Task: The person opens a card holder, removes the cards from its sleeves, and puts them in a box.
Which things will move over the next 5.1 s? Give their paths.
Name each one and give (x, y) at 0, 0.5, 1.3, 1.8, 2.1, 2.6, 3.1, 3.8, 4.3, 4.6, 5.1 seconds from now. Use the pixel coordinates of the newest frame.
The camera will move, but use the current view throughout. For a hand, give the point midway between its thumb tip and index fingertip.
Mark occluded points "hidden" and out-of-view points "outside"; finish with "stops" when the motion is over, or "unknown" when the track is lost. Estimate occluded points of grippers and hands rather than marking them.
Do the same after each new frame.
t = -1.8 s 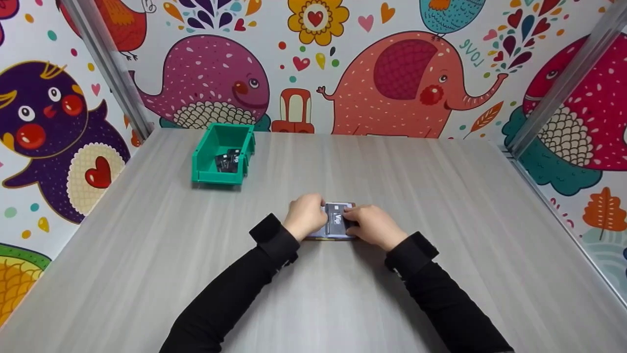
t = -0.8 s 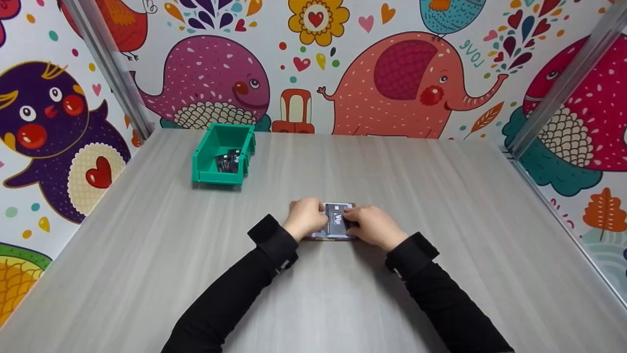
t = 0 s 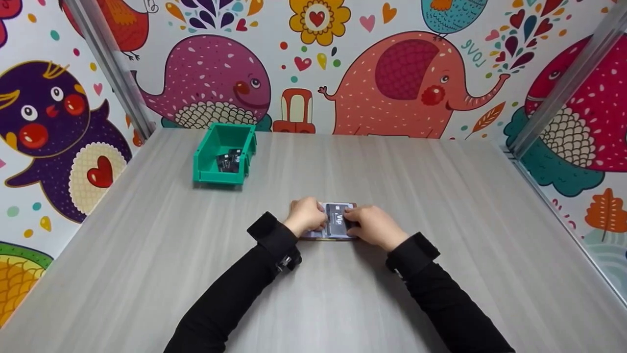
black VIP card: (337, 220) (337, 218) (337, 218) (337, 218) (335, 217) (328, 218) (323, 217) (318, 217) (315, 217) (312, 215) (295, 205)
left hand: (323, 224) (323, 223) (326, 220) (326, 221) (324, 221) (317, 222) (313, 221) (307, 220) (304, 220) (301, 219) (283, 207)

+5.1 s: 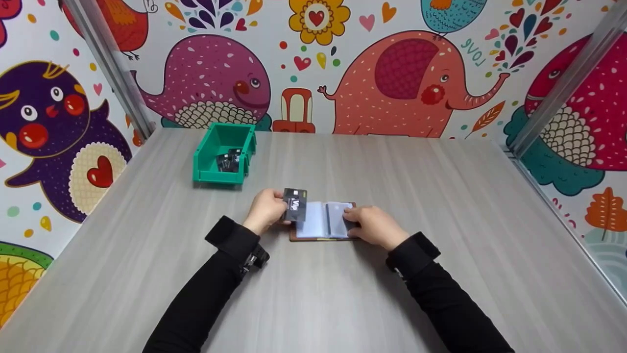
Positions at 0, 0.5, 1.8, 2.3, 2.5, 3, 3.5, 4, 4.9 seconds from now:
black VIP card: (295, 205) (277, 197) (226, 171) (220, 158) (221, 157) (224, 153) (228, 158) stops
left hand: (283, 207) (266, 199) (213, 178) (205, 165) (205, 164) (209, 162) (211, 158) (211, 159) (218, 160)

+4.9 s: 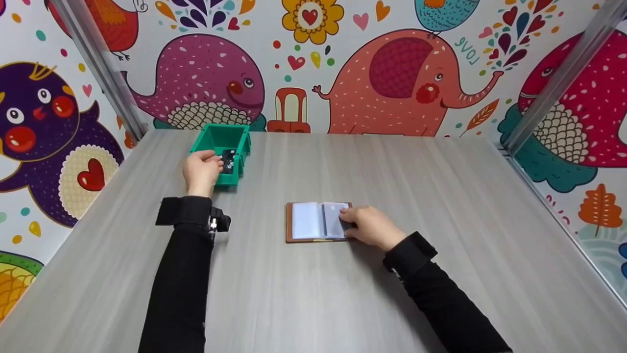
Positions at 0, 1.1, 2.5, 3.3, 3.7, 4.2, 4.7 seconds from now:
left hand: (212, 161) (264, 184) (297, 228) stops

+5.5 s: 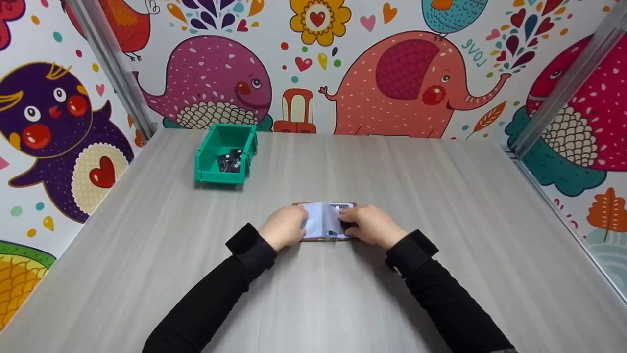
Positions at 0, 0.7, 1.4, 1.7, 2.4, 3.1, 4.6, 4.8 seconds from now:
left hand: (301, 233) (320, 236) (323, 236) (322, 236) (324, 233) (312, 225) (295, 227) (295, 227)
right hand: (342, 229) (343, 230) (343, 229) (343, 228) (345, 212) (349, 219) (349, 226) (349, 226)

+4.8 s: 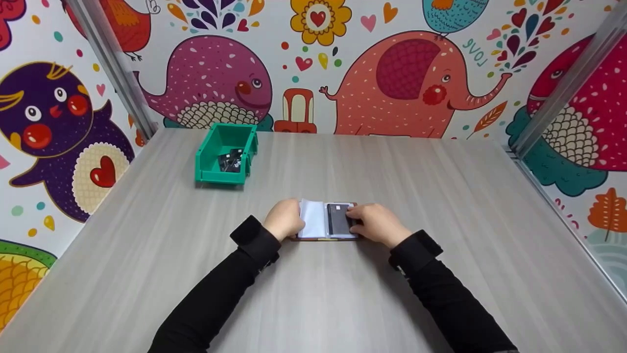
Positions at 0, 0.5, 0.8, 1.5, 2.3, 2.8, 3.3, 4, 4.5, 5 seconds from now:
left hand: (295, 227) (296, 225) (298, 224) (309, 215) (325, 217) stops

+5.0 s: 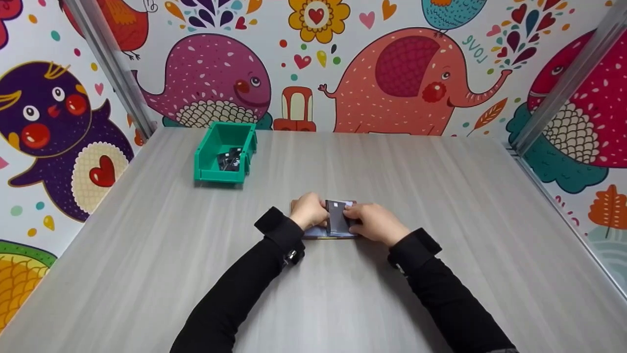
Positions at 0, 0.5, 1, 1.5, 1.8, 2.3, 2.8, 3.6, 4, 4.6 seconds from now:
plain black chip card: (337, 217) (335, 217) (331, 216) (331, 215) (331, 216) (326, 216) (320, 215) (299, 211) (280, 204) (245, 192)
left hand: (325, 220) (323, 220) (318, 219) (318, 218) (319, 218) (315, 219) (309, 217) (287, 211) (267, 205) (233, 194)

